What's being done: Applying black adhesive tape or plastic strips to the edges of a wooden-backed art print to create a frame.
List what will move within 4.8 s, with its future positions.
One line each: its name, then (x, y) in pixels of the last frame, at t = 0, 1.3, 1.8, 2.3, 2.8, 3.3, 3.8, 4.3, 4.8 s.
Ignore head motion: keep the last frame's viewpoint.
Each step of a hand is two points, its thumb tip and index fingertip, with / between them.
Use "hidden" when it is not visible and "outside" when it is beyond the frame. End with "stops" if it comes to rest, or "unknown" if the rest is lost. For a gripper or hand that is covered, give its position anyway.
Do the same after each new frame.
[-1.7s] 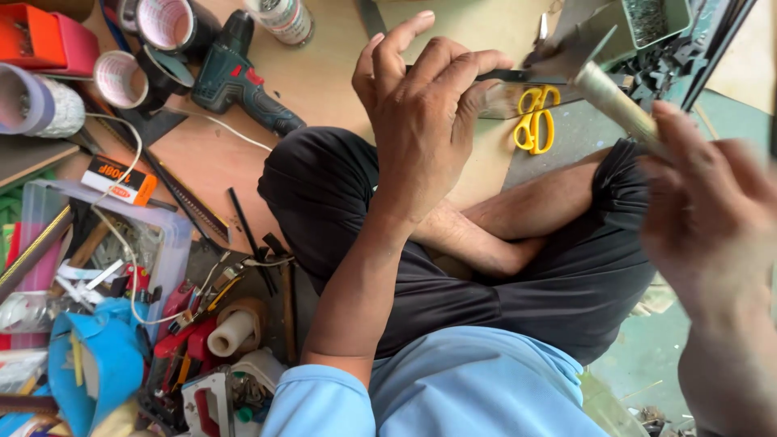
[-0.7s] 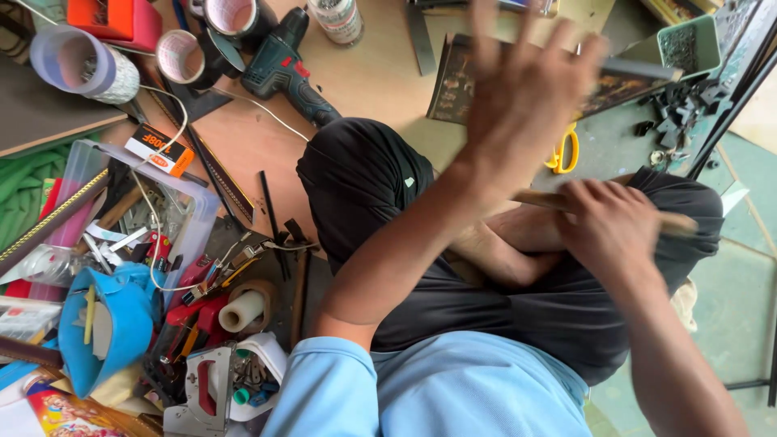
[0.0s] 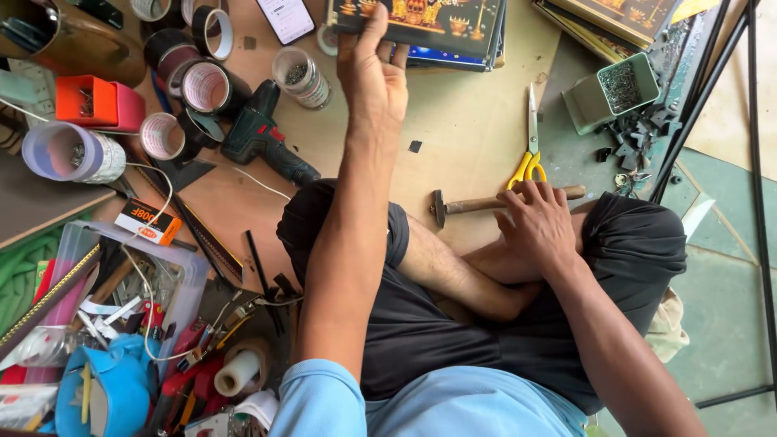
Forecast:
wooden-handled hammer: (500, 202) (515, 191) stops
black-edged print with golden deity: (419, 15) (446, 34) stops
wooden-backed print with fiery orange deity: (625, 15) outside (607, 20) (554, 56) (486, 103) (481, 113) (496, 118) (502, 122) (490, 137)
long black plastic strip: (755, 158) (755, 158) (755, 158) (755, 158) (755, 158) (770, 184) outside outside (740, 215)
left hand: (376, 20)/(369, 4) (402, 97)/(376, 97) (406, 91)/(378, 87) (416, 85)/(383, 62) (421, 99)/(421, 76) (417, 98)/(410, 73) (416, 95)/(427, 102) (418, 89)/(427, 93) (406, 98)/(423, 100)
right hand: (498, 217)/(502, 196) (670, 11)/(661, 14) unknown

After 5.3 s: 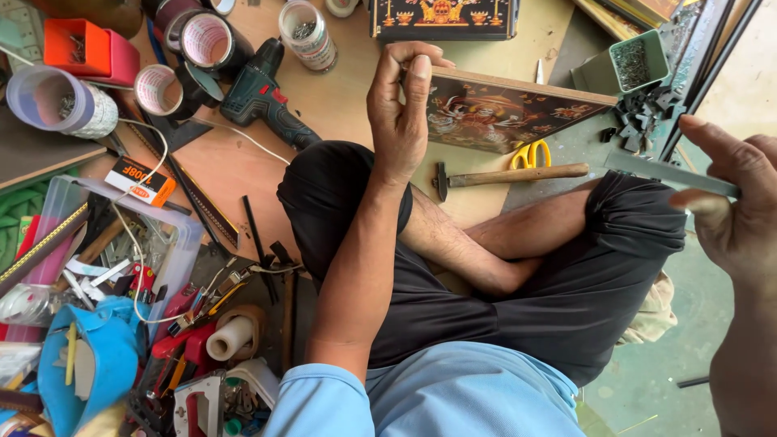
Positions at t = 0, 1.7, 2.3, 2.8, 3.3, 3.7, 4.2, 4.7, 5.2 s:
wooden-backed print with fiery orange deity: (500, 112) (497, 113) (483, 110) (484, 110) (496, 105) (523, 104) (498, 104) (503, 102) (497, 103)
long black plastic strip: (692, 181) (654, 108) (596, 95) (530, 82) (557, 73) (566, 73) (648, 74) (659, 66) (652, 69)
left hand: (421, 62)/(436, 57) (417, 63)/(435, 56) (453, 66)/(435, 43) (435, 66)/(437, 50) (426, 65)/(433, 65) (487, 60)/(477, 18) (604, 80)/(634, 48) (610, 74)/(622, 50) (605, 74)/(624, 50)
right hand: (684, 199)/(705, 138) (677, 118)/(671, 101) unknown

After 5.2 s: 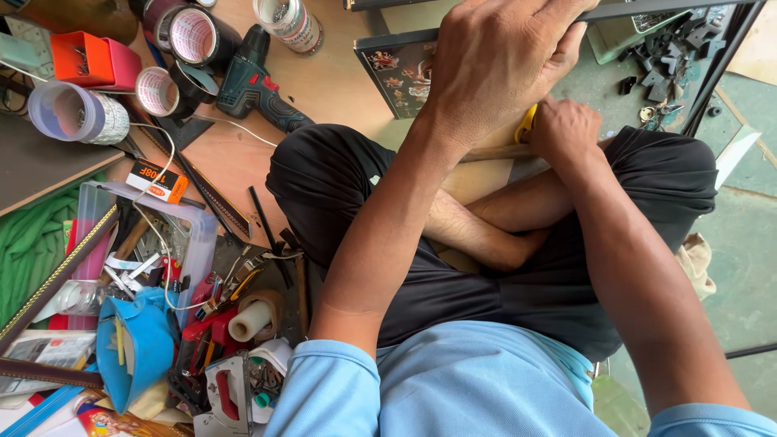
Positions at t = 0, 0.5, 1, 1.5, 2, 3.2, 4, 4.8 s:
wooden-backed print with fiery orange deity: (461, 69) (459, 69) (452, 69) (451, 73) (451, 79) (468, 79) (482, 70) (489, 65)
long black plastic strip: (619, 10) (604, 18) (582, 14) (577, 14) (620, 26) hidden (675, 180) (675, 180)
yellow-handled scissors: (532, 117) (544, 111) (584, 112) (561, 143) (577, 111) (517, 100) stops
left hand: (578, 21)/outside (571, 21)/(578, 0) (579, 26)/(578, 6) (583, 31)/(583, 0) (579, 41)/(582, 12) (557, 49)/outside (483, 55)/(474, 25) (491, 58)/(469, 31)
right hand: (532, 130)/(543, 118) (529, 120)/(552, 116) (553, 155)/(552, 135) (549, 216)/(539, 168) (563, 177)/(560, 125) (589, 52)/(593, 14) (568, 51)/(576, 50) outside

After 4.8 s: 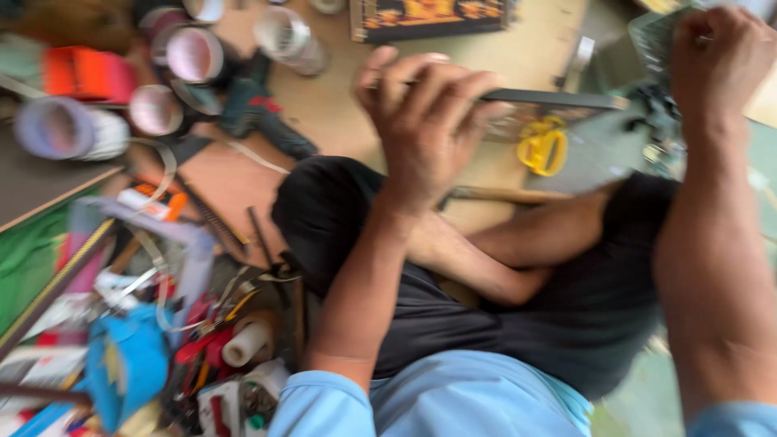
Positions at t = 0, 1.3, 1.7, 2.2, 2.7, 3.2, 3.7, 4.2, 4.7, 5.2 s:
wooden-backed print with fiery orange deity: (510, 112) (502, 123) (504, 122) (504, 121) (500, 119) (490, 116) (491, 119) (492, 118) (501, 119) (501, 116)
left hand: (512, 105)/(491, 78) (501, 104)/(492, 81) (502, 107)/(490, 81) (506, 110)/(495, 84) (506, 107)/(508, 88) (504, 107)/(500, 92) (493, 105)/(486, 72) (493, 105)/(489, 78) (504, 111)/(498, 95) (508, 111)/(503, 91)
right hand: (713, 36)/(703, 29) (692, 48)/(693, 42) (695, 46)/(695, 46) (539, 94)/(539, 85) (520, 96)/(525, 99) (514, 98)/(511, 98) (507, 102)/(507, 93) (512, 111)/(522, 113) (557, 69)/(563, 79) (523, 92)/(536, 94)

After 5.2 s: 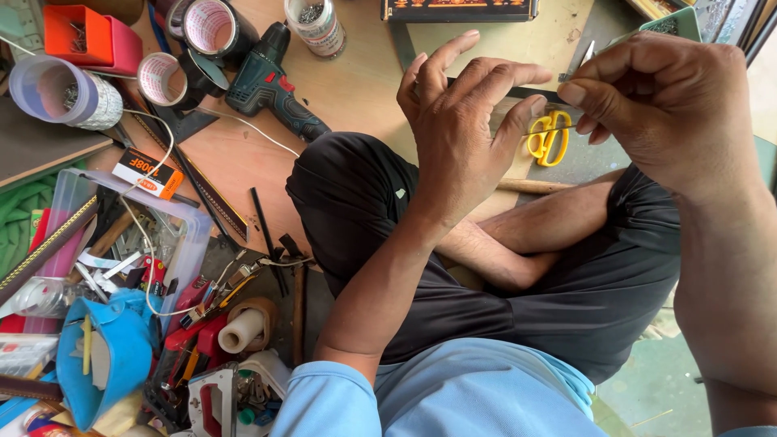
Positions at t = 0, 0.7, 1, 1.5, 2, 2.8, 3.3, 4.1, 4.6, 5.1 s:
wooden-handled hammer: (534, 186) (534, 186) (534, 186) (534, 186) (534, 186) (534, 186) (534, 186) (573, 156) (701, 186) (658, 130)
wooden-backed print with fiery orange deity: (537, 107) (537, 109) (534, 111) (533, 113) (538, 117) (536, 117) (546, 120) (532, 120) stops
yellow-handled scissors: (557, 124) (557, 124) (557, 124) (557, 124) (557, 124) (557, 124) (566, 126) (604, 131) stops
left hand: (545, 102)/(541, 82) (552, 108)/(538, 91) (552, 108)/(537, 95) (552, 107)/(534, 95) (547, 107)/(533, 94) (542, 105)/(533, 97) (546, 111)/(542, 101) (538, 110)/(534, 101) (538, 106)/(532, 98) (535, 106)/(527, 101)
right hand: (567, 82)/(578, 86) (555, 80)/(569, 86) (552, 82)/(566, 86) (549, 80)/(566, 85) (552, 88)/(570, 93) (704, 53)/(675, 74) (553, 136)/(559, 123) (522, 194)/(508, 174) (672, 224)/(678, 188) (675, 171)/(683, 129)

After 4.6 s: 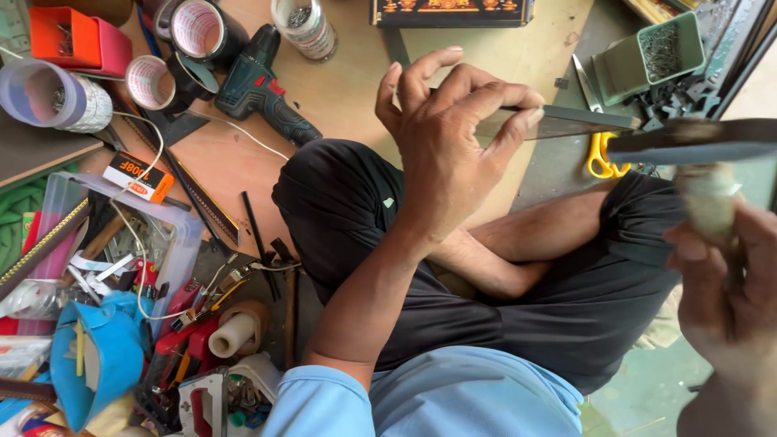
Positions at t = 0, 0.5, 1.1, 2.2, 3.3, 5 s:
wooden-handled hammer: (710, 200) (670, 146) (666, 134) (557, 246) (559, 223) (559, 223)
wooden-backed print with fiery orange deity: (534, 121) (532, 124) (531, 121) (518, 135) (518, 125) (541, 122)
long black plastic strip: hidden hidden outside outside outside (709, 124)
left hand: (539, 115)/(533, 106) (536, 114)/(528, 108) (523, 109)/(527, 90) (557, 140)/(554, 129) (473, 110)/(460, 105) (485, 90)/(478, 89)
right hand: (677, 235)/(684, 197) (682, 182)/(692, 140) (700, 193)/(685, 158) (539, 230)/(542, 209) (605, 156)/(616, 125) (752, 145)/(735, 114)

